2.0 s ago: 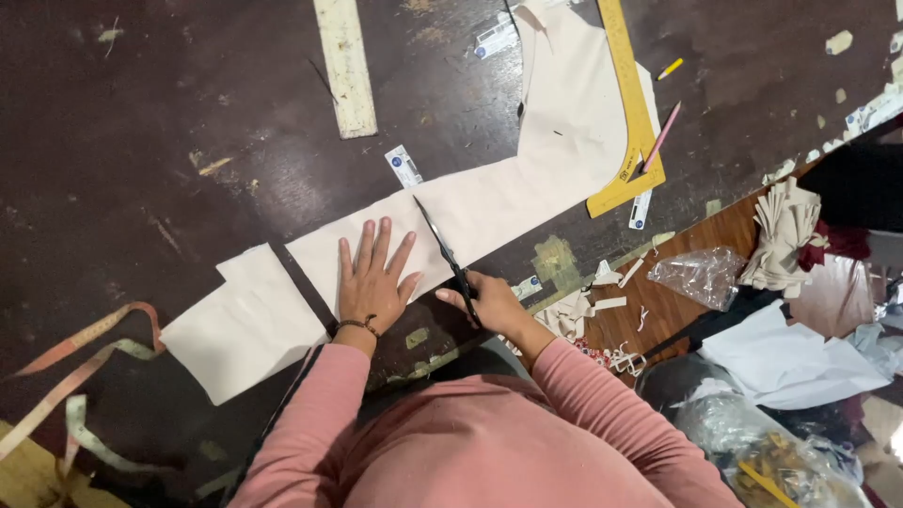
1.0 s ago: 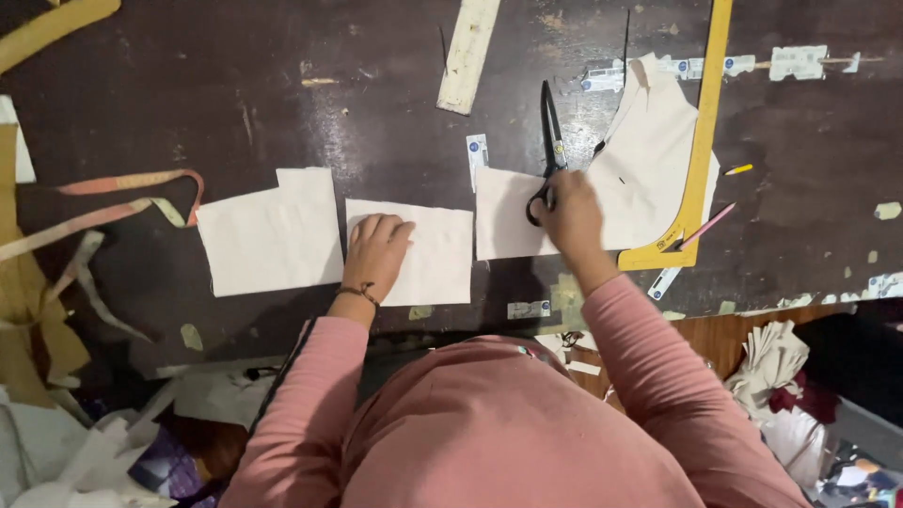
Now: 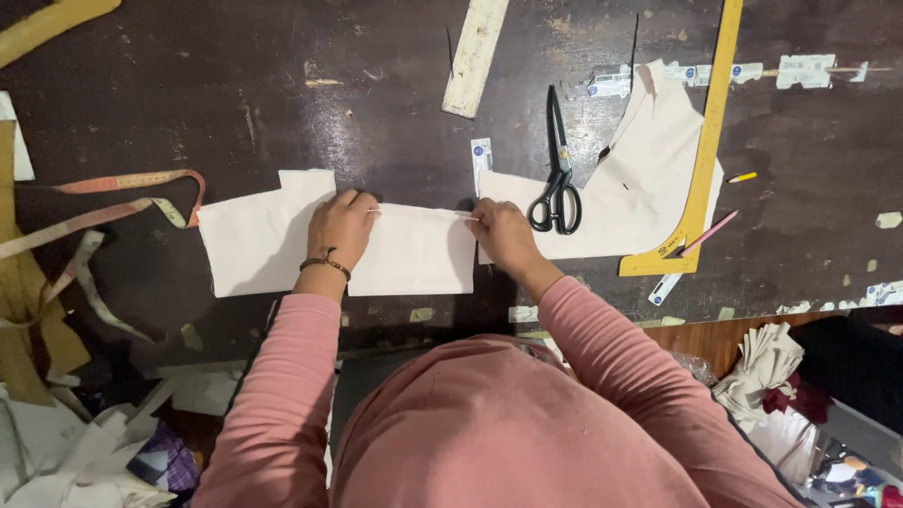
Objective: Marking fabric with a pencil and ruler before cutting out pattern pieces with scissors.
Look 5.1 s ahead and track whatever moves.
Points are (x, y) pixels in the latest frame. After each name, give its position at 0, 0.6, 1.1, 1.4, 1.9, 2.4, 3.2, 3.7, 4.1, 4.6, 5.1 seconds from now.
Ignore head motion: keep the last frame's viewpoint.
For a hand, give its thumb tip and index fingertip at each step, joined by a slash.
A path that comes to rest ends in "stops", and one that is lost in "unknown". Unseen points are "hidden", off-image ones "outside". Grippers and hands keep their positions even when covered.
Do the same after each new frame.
black tailor scissors: (560, 172) (560, 172) (560, 172) (560, 172) (560, 172) (560, 172) (548, 225) (489, 355) (472, 338) (471, 336) (466, 321)
rectangular cream fabric piece: (411, 250) (409, 249) (414, 255) (413, 254) (408, 260) (394, 247) stops
notched cream fabric piece: (268, 237) (268, 237) (268, 237) (268, 237) (264, 238) (206, 218) (215, 221) stops
left hand: (374, 214)/(373, 212) (366, 220)/(367, 220) (359, 227)/(362, 218) (355, 227)/(357, 217) (349, 227)/(352, 212) (280, 246)/(278, 223) (433, 271)/(416, 203) (442, 284)/(424, 208) stops
right hand: (475, 224)/(476, 219) (463, 235)/(466, 224) (439, 301)/(434, 293) (409, 324)/(384, 305) (410, 330)/(381, 310) (390, 292)/(376, 266) (536, 261)/(543, 248) (477, 396)/(495, 379) (458, 375)/(479, 368) (473, 378)/(481, 367) (469, 368)/(479, 356)

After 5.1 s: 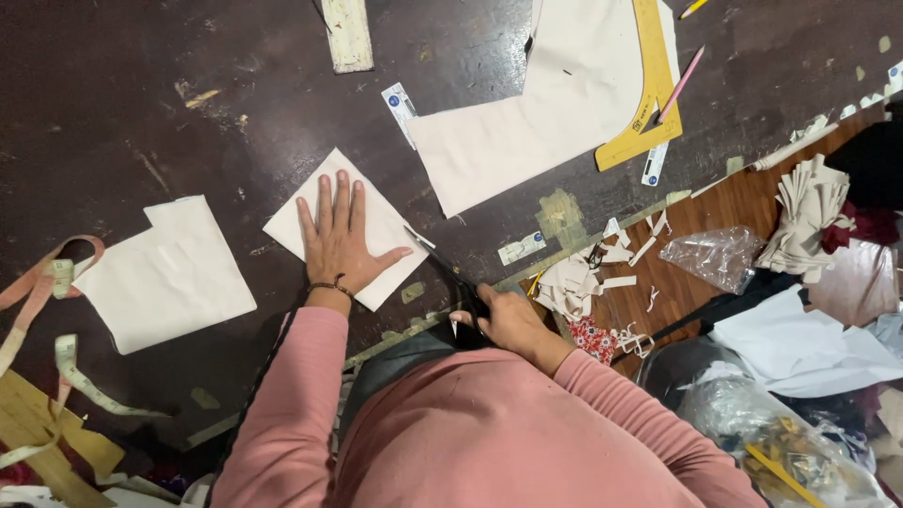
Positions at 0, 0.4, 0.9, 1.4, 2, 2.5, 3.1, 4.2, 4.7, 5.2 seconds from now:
black tailor scissors: (457, 278) (443, 268) (433, 254) (418, 240) (409, 228) (398, 220) (389, 211) (512, 194) (505, 184) (497, 188)
thin cream fabric strips: hidden hidden (406, 219) (406, 219) (406, 219) (406, 219) (406, 219) (397, 192) (158, 375) (158, 375)
left hand: (409, 252)/(361, 182) (408, 253)/(360, 181) (408, 253)/(358, 181) (406, 253)/(349, 181) (405, 252)/(345, 180) (402, 253)/(345, 180) (399, 258)/(346, 181) (382, 180)/(383, 180) (334, 307)/(324, 286) (344, 262)/(345, 244)
right hand: (478, 324)/(484, 308) (441, 310)/(472, 299) (427, 299)/(462, 287) (413, 287)/(450, 276) (430, 280)/(439, 260) (425, 270)/(430, 251) (411, 257)/(417, 239) (496, 234)/(531, 238) (488, 224)/(527, 224) (496, 240)/(517, 222)

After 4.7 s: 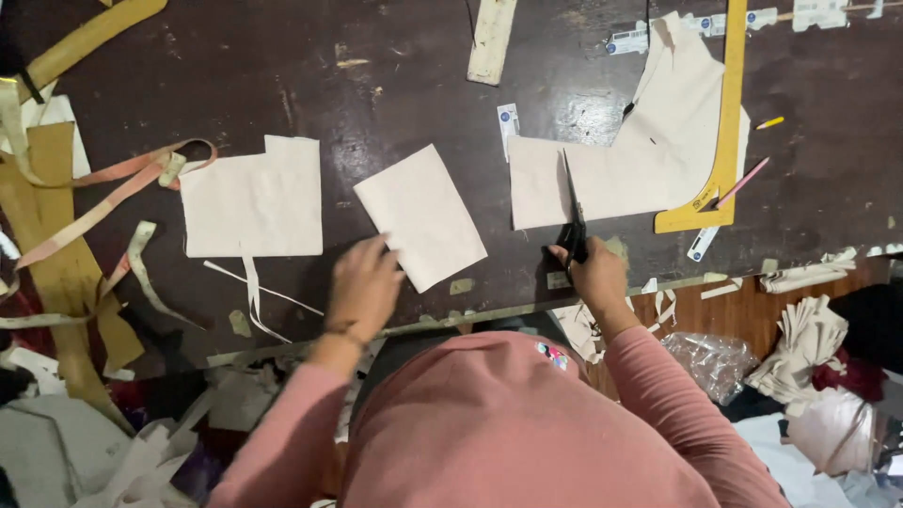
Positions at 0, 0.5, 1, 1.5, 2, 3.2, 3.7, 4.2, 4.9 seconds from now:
rectangular cream fabric piece: (420, 217) (420, 217) (426, 225) (425, 228) (457, 170) (424, 204) stops
pink pencil: (742, 182) (742, 182) (742, 182) (742, 182) (742, 182) (742, 182) (742, 182) (759, 158) (636, 200)
left hand: (402, 275)/(398, 254) (416, 241)/(422, 226) (439, 169)/(438, 172) (430, 182)/(430, 185) (400, 164)/(403, 166) (435, 368)/(432, 365) (565, 392)/(558, 390) (584, 354)/(572, 354) (50, 194)/(50, 184)
right hand: (550, 249)/(583, 260) (553, 264)/(575, 255) (475, 255)/(484, 250) (474, 255)/(485, 242) (470, 243)/(469, 240) (510, 276)/(510, 274) (646, 210)/(647, 202) (749, 168)/(766, 160) (636, 205)/(640, 206)

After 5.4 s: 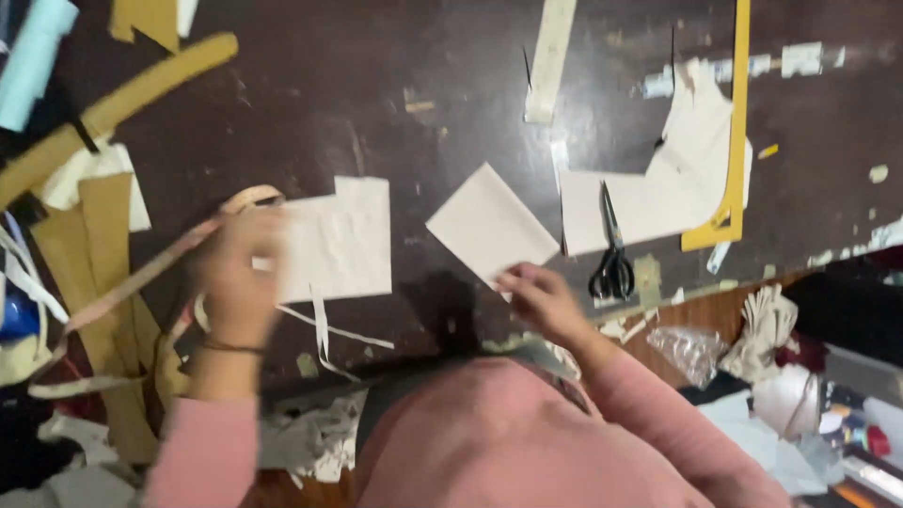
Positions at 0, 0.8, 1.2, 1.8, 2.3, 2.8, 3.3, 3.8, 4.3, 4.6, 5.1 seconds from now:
pink pencil: (519, 278) (561, 276) (550, 241) (546, 252) (546, 249) (553, 242) (554, 240) (554, 240) (562, 228) (610, 243) (592, 294)
pink and yellow measuring tape: (190, 240) (275, 227) (276, 239) (275, 238) (275, 236) (276, 236) (275, 236) (276, 235) (280, 235) (278, 236) (290, 239)
left hand: (271, 232)/(282, 228) (513, 320)/(514, 318) (491, 305)/(485, 309) (486, 311)/(476, 313) (482, 310)/(478, 311) (486, 307)/(481, 307) (488, 306)/(480, 306) (488, 305)/(482, 307) (504, 305)/(510, 297) (496, 306)/(506, 290) (499, 302)/(515, 284)
right hand: (503, 275)/(499, 284) (542, 291)/(536, 287) (540, 249)/(542, 246) (538, 257)/(543, 252) (537, 254)/(544, 250) (544, 247)/(551, 243) (544, 247)/(552, 241) (546, 247)/(552, 242) (549, 245)/(557, 235) (595, 251)/(595, 229) (562, 290)/(552, 281)

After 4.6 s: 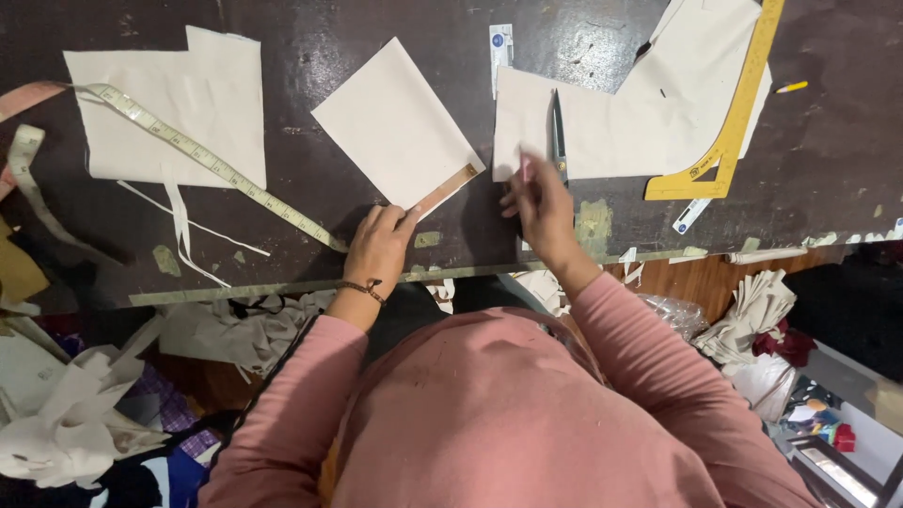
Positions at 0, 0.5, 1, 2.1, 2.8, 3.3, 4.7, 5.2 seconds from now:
pink pencil: (528, 169) (495, 232) (474, 230) (489, 215) (505, 206) (515, 210) (388, 66) (387, 63)
left hand: (402, 231)/(417, 214) (401, 227)/(422, 208) (404, 225)/(431, 202) (419, 220)/(436, 203) (439, 218)/(443, 217) (437, 218)/(440, 216) (316, 131)/(309, 132) (314, 137)/(310, 134)
right hand: (517, 180)/(522, 152) (469, 221)/(461, 210) (459, 219)/(456, 214) (475, 205)/(471, 188) (490, 190)/(488, 183) (498, 186)/(497, 185) (392, 76)/(388, 70) (392, 72)/(389, 66)

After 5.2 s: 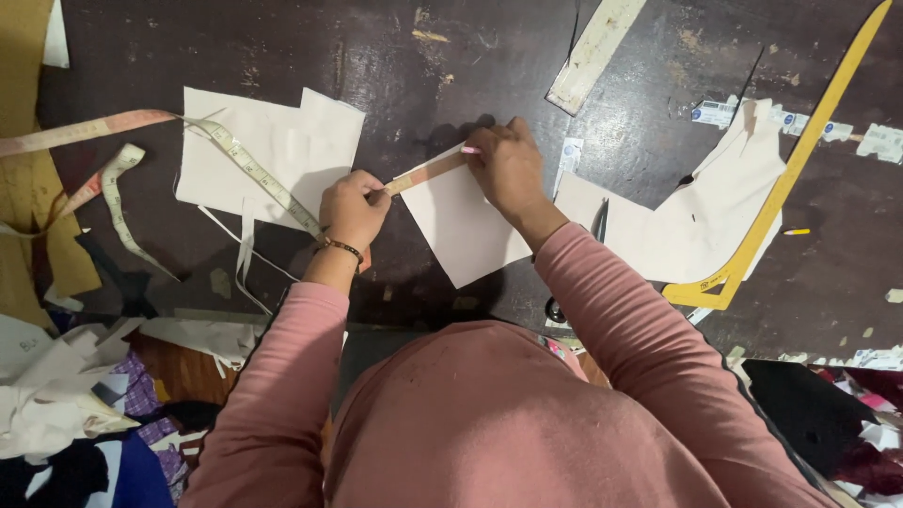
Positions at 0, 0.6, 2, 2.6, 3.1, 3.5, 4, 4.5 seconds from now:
pink pencil: (471, 150) (469, 150) (476, 198) (464, 197) (502, 193) (501, 190) (504, 191) (743, 284)
left hand: (384, 193)/(380, 188) (384, 195)/(381, 190) (411, 195)/(422, 182) (408, 199)/(420, 184) (407, 199)/(424, 179) (407, 197)/(424, 179) (406, 198)/(426, 178) (343, 258)/(343, 225)
right hand: (474, 158)/(472, 153) (473, 157)/(473, 154) (458, 191)/(458, 186) (454, 194)/(453, 187) (490, 182)/(489, 175) (489, 180)/(490, 171) (492, 180)/(493, 173) (729, 271)/(758, 282)

